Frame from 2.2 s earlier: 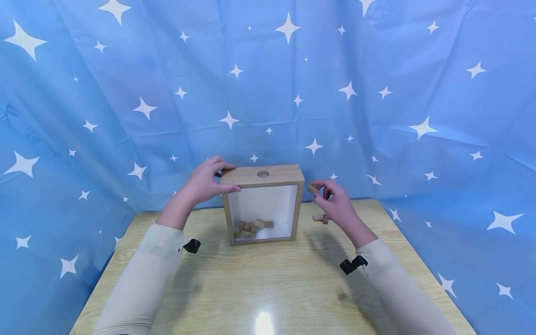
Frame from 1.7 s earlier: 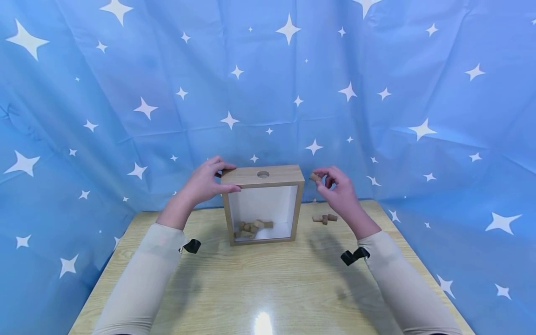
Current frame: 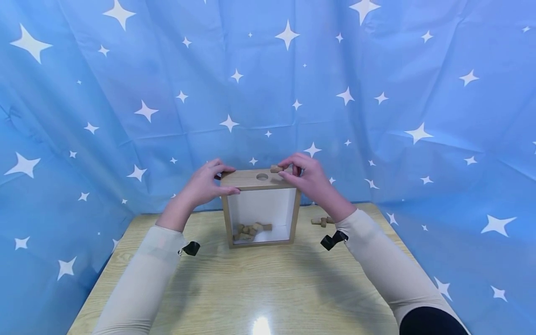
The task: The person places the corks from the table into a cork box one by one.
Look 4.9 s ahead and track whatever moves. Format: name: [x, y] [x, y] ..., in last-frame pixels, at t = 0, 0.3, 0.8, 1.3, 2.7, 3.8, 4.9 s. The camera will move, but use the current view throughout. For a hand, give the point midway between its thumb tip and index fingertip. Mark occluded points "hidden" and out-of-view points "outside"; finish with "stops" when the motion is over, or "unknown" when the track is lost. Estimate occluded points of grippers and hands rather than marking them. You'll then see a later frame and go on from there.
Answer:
brown cork: [276, 169] [269, 171] [264, 174] [261, 176] hidden hidden hidden
right hand: [285, 171] [279, 173] [273, 175] [269, 175] [329, 191] [336, 216] [336, 220]

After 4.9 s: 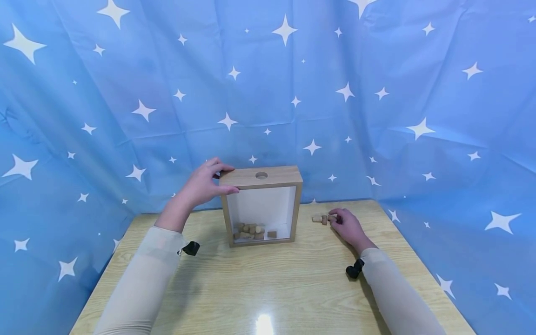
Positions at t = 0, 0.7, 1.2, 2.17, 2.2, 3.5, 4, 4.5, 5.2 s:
brown cork: [332, 218] [336, 211] [334, 204] [321, 177] [321, 176] [288, 161] [267, 169] [260, 174] [285, 228]
right hand: [337, 217] [339, 210] [337, 204] [324, 178] [324, 177] [291, 162] [273, 168] [266, 172] [274, 171]

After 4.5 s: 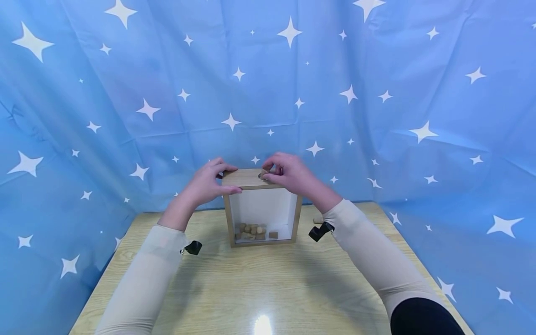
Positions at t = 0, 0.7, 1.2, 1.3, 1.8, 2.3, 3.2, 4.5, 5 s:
brown cork: [263, 175] [287, 229] stops
brown cork: [326, 221] [326, 221] [326, 221] [326, 221] [326, 221] [326, 221] [327, 220] [331, 201] [326, 188]
right hand: [269, 173] [277, 172] [311, 170] [317, 175] [329, 199] [332, 210] [330, 220] [334, 199] [327, 188]

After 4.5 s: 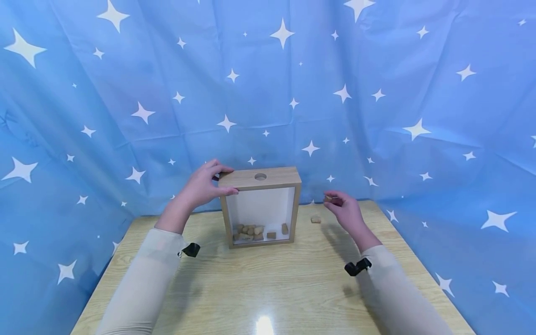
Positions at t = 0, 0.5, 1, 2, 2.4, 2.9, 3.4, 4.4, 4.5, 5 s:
brown cork: [327, 200] [322, 187] [316, 171] [275, 168] [266, 171] [261, 193] [276, 225] stops
right hand: [331, 198] [323, 187] [317, 172] [281, 165] [271, 170] [266, 173] [283, 172] [320, 195] [320, 199] [320, 211]

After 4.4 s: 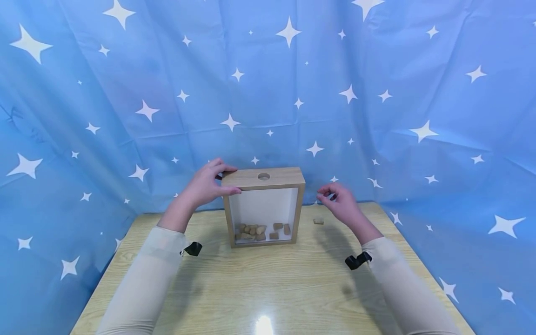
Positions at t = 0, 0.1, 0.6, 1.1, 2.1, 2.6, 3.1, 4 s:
light tan cork: [318, 221] [318, 221] [318, 221] [319, 220] [319, 222] [321, 215] [317, 203] [313, 171]
right hand: [324, 196] [324, 200] [323, 212] [323, 218] [323, 221] [324, 216] [320, 203] [317, 173]

